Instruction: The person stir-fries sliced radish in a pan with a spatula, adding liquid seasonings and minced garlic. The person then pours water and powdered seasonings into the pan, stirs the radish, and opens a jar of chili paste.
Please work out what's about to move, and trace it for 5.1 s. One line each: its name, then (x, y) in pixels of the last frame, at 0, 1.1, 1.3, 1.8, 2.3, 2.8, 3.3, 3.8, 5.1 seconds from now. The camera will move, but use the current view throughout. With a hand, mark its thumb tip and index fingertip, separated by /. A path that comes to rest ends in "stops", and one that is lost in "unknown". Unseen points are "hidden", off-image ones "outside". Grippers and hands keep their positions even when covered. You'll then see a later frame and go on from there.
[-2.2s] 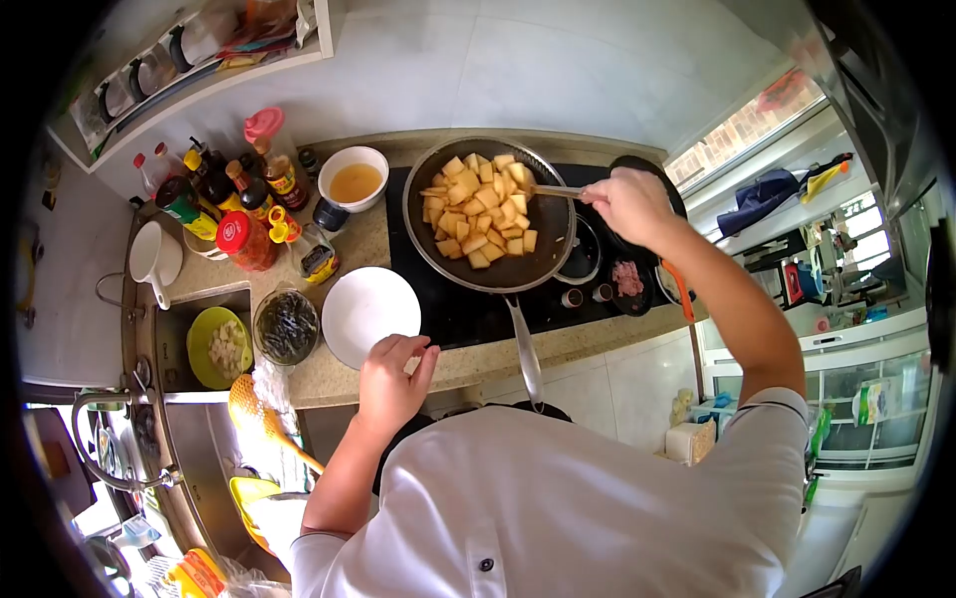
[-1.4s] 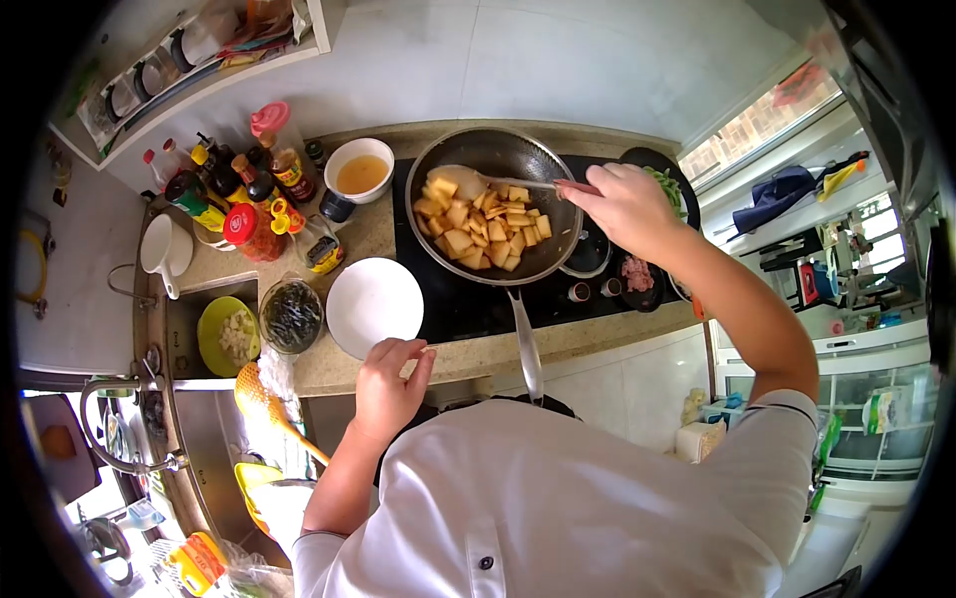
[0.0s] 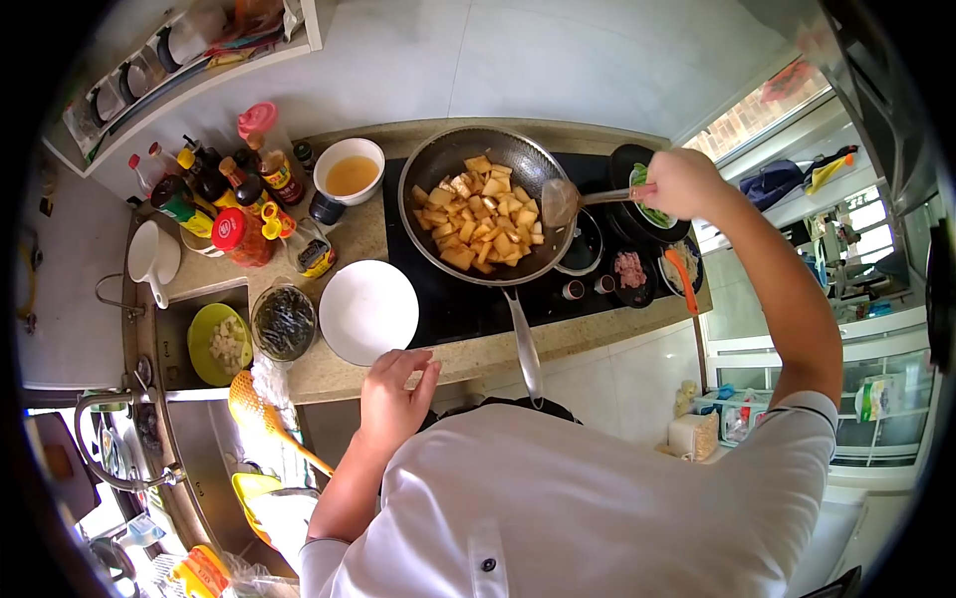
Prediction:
metal spatula with red handle: (597, 197) (561, 230) (588, 264) (537, 203) (563, 267) (546, 218) (578, 245) (562, 222) (549, 223)
left hand: (432, 365)/(428, 359) (467, 365)/(460, 359) (459, 368)/(452, 362) (440, 366)/(436, 360) (420, 375)/(415, 371) (436, 371)/(431, 368) (438, 384)/(431, 383) (436, 404)/(429, 401) (341, 357)/(347, 356)
right hand: (645, 198)/(669, 196) (612, 281)/(603, 259) (645, 311)/(639, 290) (582, 248)/(583, 232) (616, 308)/(613, 291) (592, 258)/(592, 244) (638, 282)/(640, 270) (622, 259)/(629, 244) (553, 317)/(565, 302)

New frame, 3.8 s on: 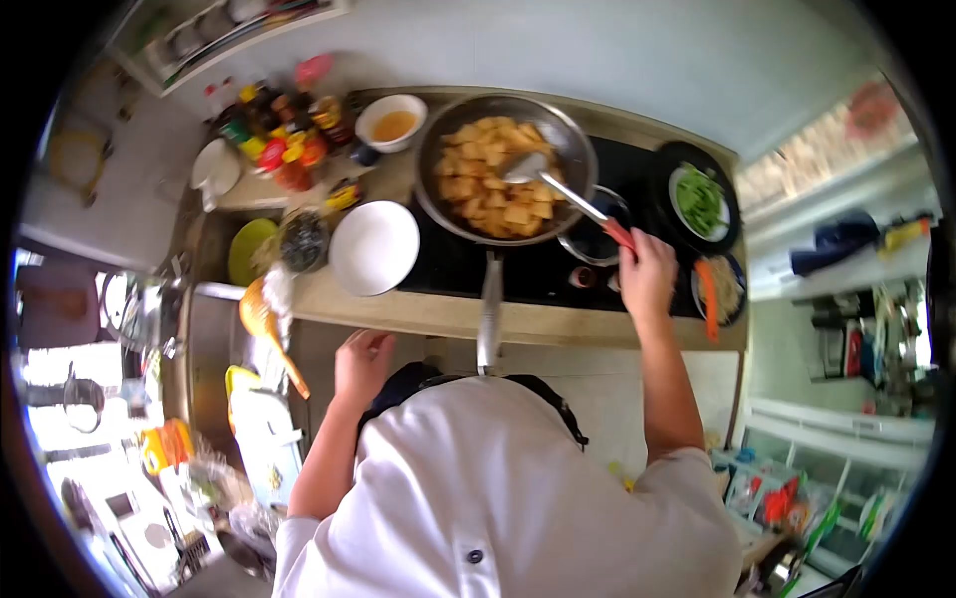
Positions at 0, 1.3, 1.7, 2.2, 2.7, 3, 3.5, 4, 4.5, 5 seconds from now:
metal spatula with red handle: (571, 196) (530, 181) (564, 193) (518, 205) (563, 163) (541, 152) (494, 143) (553, 148) (531, 163) (564, 188)
left hand: (390, 339)/(387, 336) (326, 274)/(334, 276) (328, 280)/(335, 281) (334, 290)/(343, 291) (334, 290)/(341, 291) (334, 289)/(342, 291) (339, 293)/(345, 293) (345, 282)/(351, 283) (344, 271)/(349, 271) (191, 89)/(199, 95)
right hand: (627, 247)/(637, 232) (513, 280)/(529, 266) (633, 247)/(649, 223) (593, 215)/(597, 229) (619, 166)/(612, 159) (590, 147)/(588, 133) (545, 147)/(534, 128) (590, 177)/(592, 166) (568, 202)/(573, 190) (608, 253)/(621, 237)

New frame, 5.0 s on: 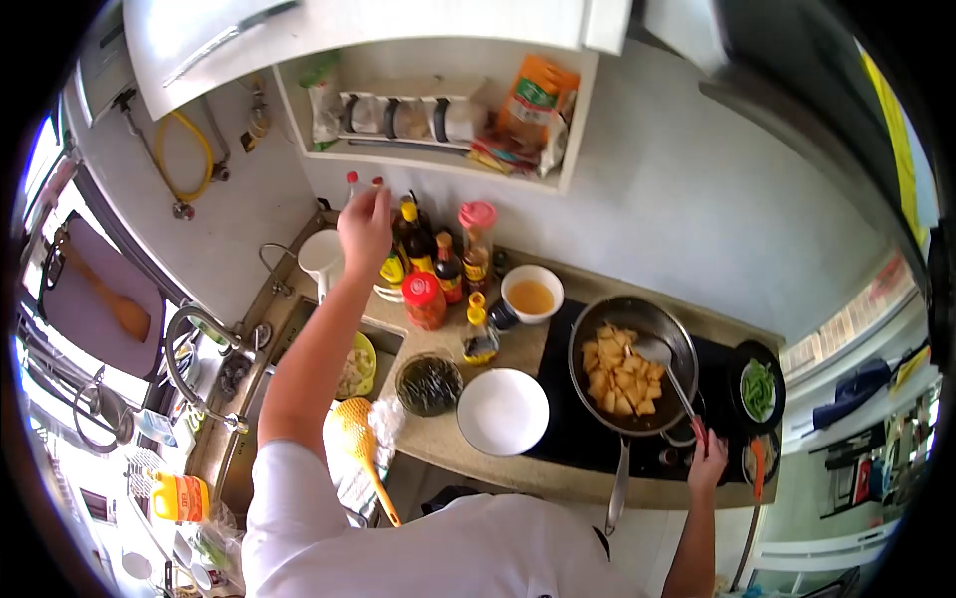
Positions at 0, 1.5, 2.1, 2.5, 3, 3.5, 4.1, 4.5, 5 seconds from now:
clear seasoning box with white lid and yellow powder: (408, 117) (553, 432) (582, 434) (574, 430) (528, 434) (435, 275) (406, 109) (407, 120) (407, 120)
small metal seasoning spoon: hidden (568, 423) (607, 446) (627, 433) (644, 423) hidden hidden hidden hidden
left hand: (385, 190)/(388, 200) (526, 468)/(536, 456) (556, 476)/(563, 464) (547, 467)/(557, 454) (513, 464)/(518, 456) (377, 272)/(399, 304) (396, 86)/(398, 112) (466, 282)/(469, 294) (440, 448)/(434, 445)
right hand: (701, 440)/(711, 428) (594, 414)/(598, 403) (631, 449)/(634, 445) (657, 435)/(652, 434) (681, 429)/(677, 429) (613, 425)/(618, 399) (642, 462)/(639, 455) (586, 440)/(597, 421) (516, 482)/(518, 458)

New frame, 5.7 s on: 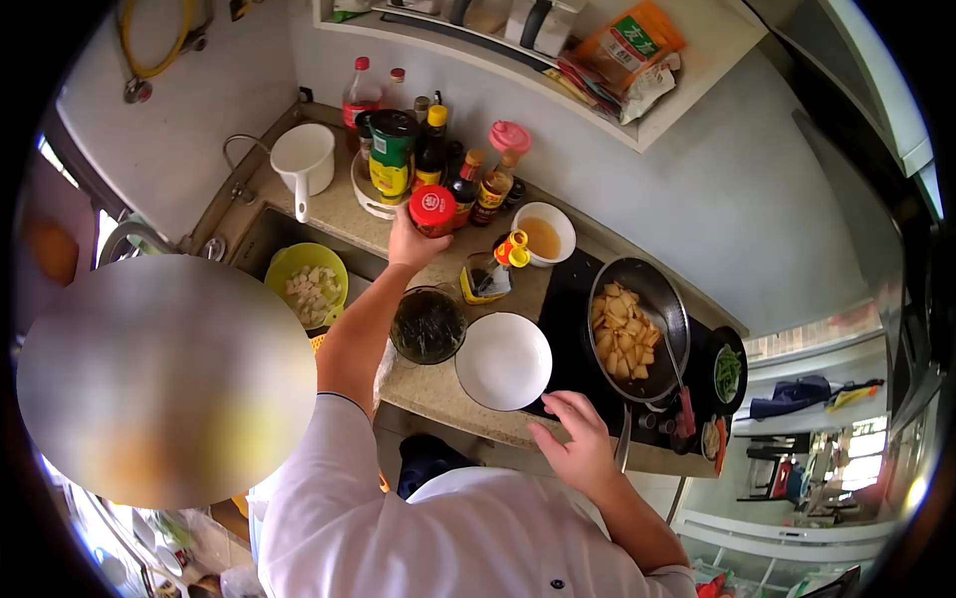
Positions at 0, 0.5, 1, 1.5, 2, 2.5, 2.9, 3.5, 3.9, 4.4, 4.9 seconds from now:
metal spatula with red handle: (677, 374) (677, 374) (677, 374) (677, 374) (677, 374) (677, 374) (671, 363) (692, 339) (702, 350) (668, 362) (683, 365)
left hand: (450, 236)/(413, 200) (448, 246)/(423, 206) (443, 252)/(419, 209) (418, 255)/(386, 206) (373, 262)/(349, 238) (360, 284)/(356, 273) (347, 294)/(350, 291) (511, 400)/(513, 393) (512, 403)/(511, 402) (497, 417)/(497, 418) (528, 411)/(526, 412)
right hand: (532, 426)/(545, 397) (492, 390)/(504, 361) (647, 379)/(656, 374) (643, 378)/(650, 374) (683, 374)/(698, 358) (519, 340)/(524, 332) (681, 409)/(689, 402) (719, 363)/(722, 366) (740, 390)/(749, 382) (708, 382)/(704, 388) (720, 406)/(723, 398)

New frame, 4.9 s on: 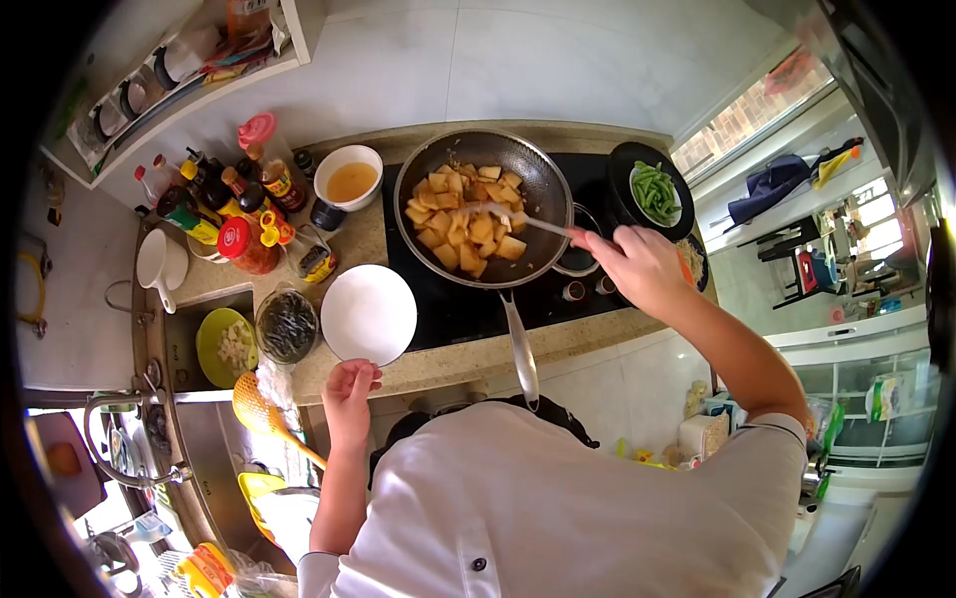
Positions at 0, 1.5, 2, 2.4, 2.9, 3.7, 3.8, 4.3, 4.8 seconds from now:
metal spatula with red handle: (532, 221) (525, 225) (535, 230) (554, 234) (541, 251) (562, 236) (547, 213) (547, 174) (573, 207)
left hand: (366, 365)/(369, 366) (360, 374)/(365, 375) (383, 356)/(387, 356) (377, 363)/(381, 364) (370, 368)/(376, 370) (374, 377)/(379, 379) (374, 377)/(380, 379) (524, 352)/(518, 354) (531, 359)/(528, 360)
right hand: (601, 250)/(597, 239) (569, 231)/(568, 237) (606, 266)/(583, 245) (609, 274)/(600, 252) (606, 285)/(599, 266) (620, 235)/(606, 228) (605, 219)/(593, 212) (586, 187)/(609, 193) (615, 211)/(635, 221)

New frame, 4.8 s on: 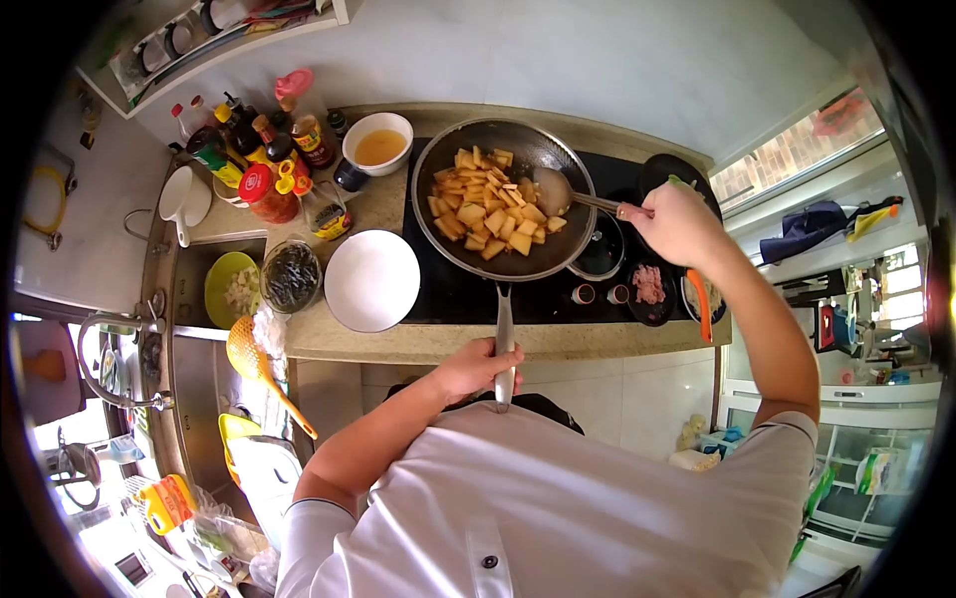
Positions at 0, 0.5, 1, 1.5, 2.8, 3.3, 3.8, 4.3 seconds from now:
metal spatula with red handle: (589, 200) (495, 209) (542, 206) (522, 231) (546, 240) (542, 237) (548, 229) (560, 189)
white plastic water ladle: (184, 197) (184, 197) (181, 222) (174, 287) (430, 141) (428, 136) (426, 134) (414, 129)
left hand: (521, 352)/(520, 354) (186, 245)/(190, 256) (181, 251)/(187, 251) (175, 349)/(186, 341) (432, 240)/(413, 243) (428, 233)/(409, 231) (424, 228)/(405, 229) (408, 220)/(397, 224)
right hand: (632, 212)/(653, 227) (569, 270)/(553, 235) (594, 280)/(592, 274) (591, 271)/(590, 261) (607, 282)/(595, 296) (604, 280)/(591, 291) (606, 277)/(595, 285) (590, 244)/(594, 223)

